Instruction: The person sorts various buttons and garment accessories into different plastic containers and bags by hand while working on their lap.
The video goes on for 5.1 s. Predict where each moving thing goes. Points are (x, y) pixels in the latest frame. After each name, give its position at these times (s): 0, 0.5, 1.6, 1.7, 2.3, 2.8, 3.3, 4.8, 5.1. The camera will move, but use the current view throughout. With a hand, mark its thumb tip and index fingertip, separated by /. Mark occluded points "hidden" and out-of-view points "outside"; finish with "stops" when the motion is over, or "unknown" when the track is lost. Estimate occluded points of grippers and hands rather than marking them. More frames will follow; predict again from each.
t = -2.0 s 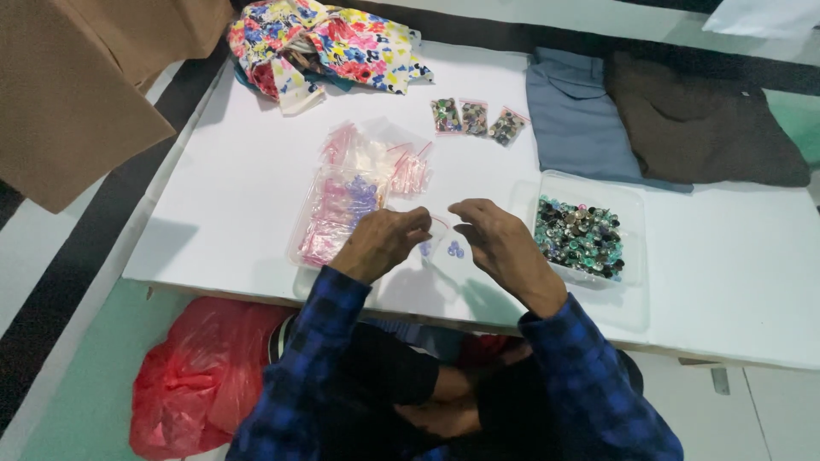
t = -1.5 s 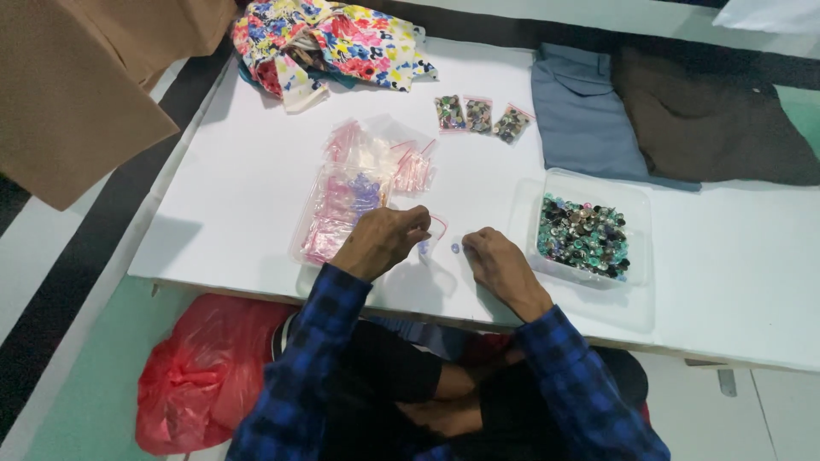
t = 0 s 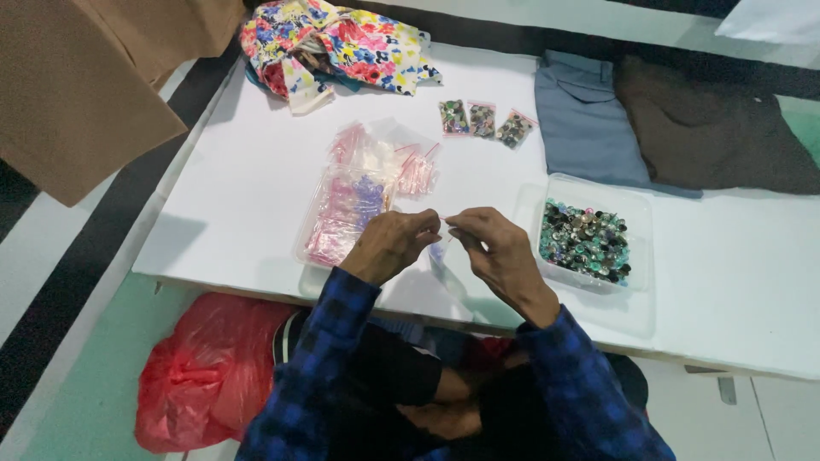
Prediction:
small clear zip bag: (438, 243) (453, 246) (438, 238) (424, 232) (336, 248) (339, 251) (339, 251) (345, 249) (345, 249)
small bunch of blue buttons: (438, 252) (454, 257) (444, 251) (434, 246) (353, 255) hidden hidden hidden hidden
left hand: (434, 238)/(432, 231) (454, 245)/(452, 227) (426, 225)/(418, 229) (406, 222)/(398, 227) (314, 236)/(305, 229) (307, 251)/(314, 231) (311, 253)/(318, 229) (508, 248)/(512, 231) (548, 214)/(579, 189)
right hand: (453, 228)/(446, 221) (462, 242)/(469, 199) (457, 250)/(450, 235) (442, 241)/(441, 225) (360, 243)/(358, 225) (348, 279)/(343, 251) (342, 264)/(341, 220) (553, 211)/(546, 198) (580, 216)/(568, 201)

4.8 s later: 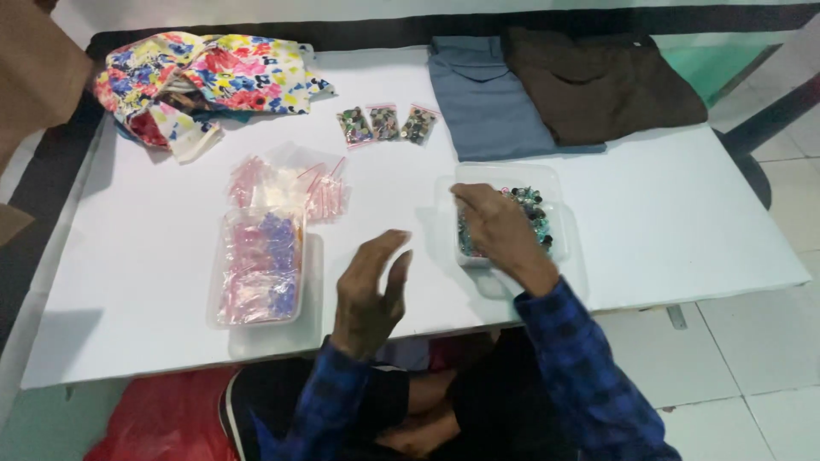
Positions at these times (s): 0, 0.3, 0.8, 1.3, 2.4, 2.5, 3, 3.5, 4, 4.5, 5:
left hand: (410, 256)/(410, 238) (459, 204)/(480, 173) (469, 224)/(486, 211) (472, 221)/(477, 226) (451, 215)/(475, 185) (450, 220)/(474, 183) (457, 212)/(471, 211) (449, 216)/(465, 192) (464, 198)/(460, 200) (459, 213)/(468, 216) (465, 208)/(474, 200)
right hand: (458, 202)/(449, 190) (493, 196)/(479, 184) (503, 204)/(494, 193) (526, 210)/(519, 204) (483, 194)/(488, 193) (486, 205)/(474, 203) (518, 225)/(516, 218) (490, 227)/(482, 221) (496, 214)/(491, 204) (500, 215)/(497, 215) (511, 221)/(505, 214)

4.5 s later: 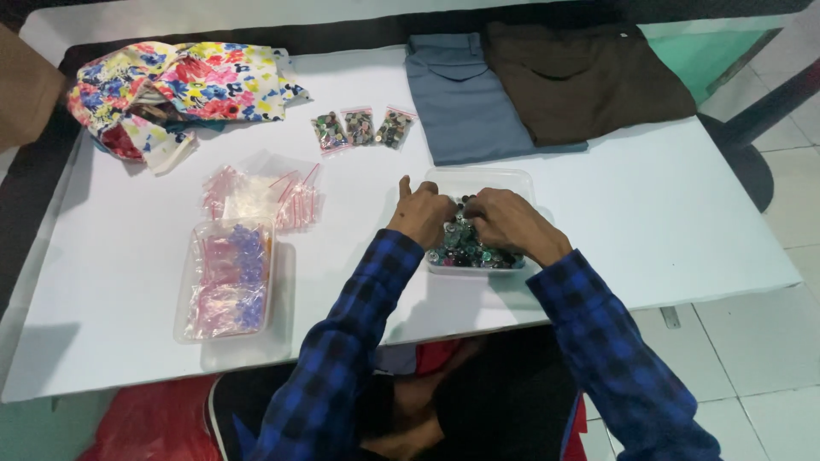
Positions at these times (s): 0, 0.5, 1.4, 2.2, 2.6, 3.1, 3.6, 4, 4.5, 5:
left hand: (435, 219)/(445, 223) (442, 214)/(451, 205) (438, 197)/(444, 192) (437, 196)/(445, 192) (432, 199)/(445, 191) (430, 198)/(444, 192) (438, 200)/(444, 192) (447, 200)/(445, 191) (438, 203)/(444, 192) (443, 190)/(448, 180)
right hand: (474, 223)/(472, 222) (484, 230)/(480, 222) (460, 210)/(463, 200) (466, 207)/(466, 197) (466, 206)/(465, 195) (464, 212)/(456, 201) (454, 224)/(444, 217) (441, 229)/(448, 231) (445, 230)/(460, 233) (462, 206)/(455, 197)

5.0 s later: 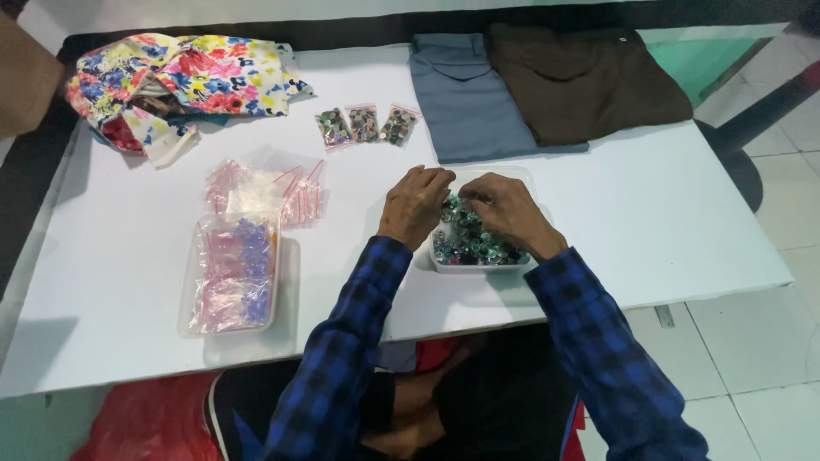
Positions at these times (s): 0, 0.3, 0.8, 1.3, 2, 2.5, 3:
small bunch of blue buttons: hidden (434, 194) (350, 264) (361, 270) (357, 268) (354, 267) hidden
left hand: (448, 188)/(453, 178) (428, 200)/(427, 183) (346, 273)/(341, 254) (354, 277)/(347, 252) (416, 253)/(419, 238) (445, 239)/(464, 220) (434, 211)/(451, 205)
right hand: (467, 204)/(461, 195) (447, 197)/(442, 183) (358, 272)/(351, 266) (359, 276)/(359, 253) (472, 240)/(453, 223) (476, 224)/(478, 210) (499, 211)/(486, 210)

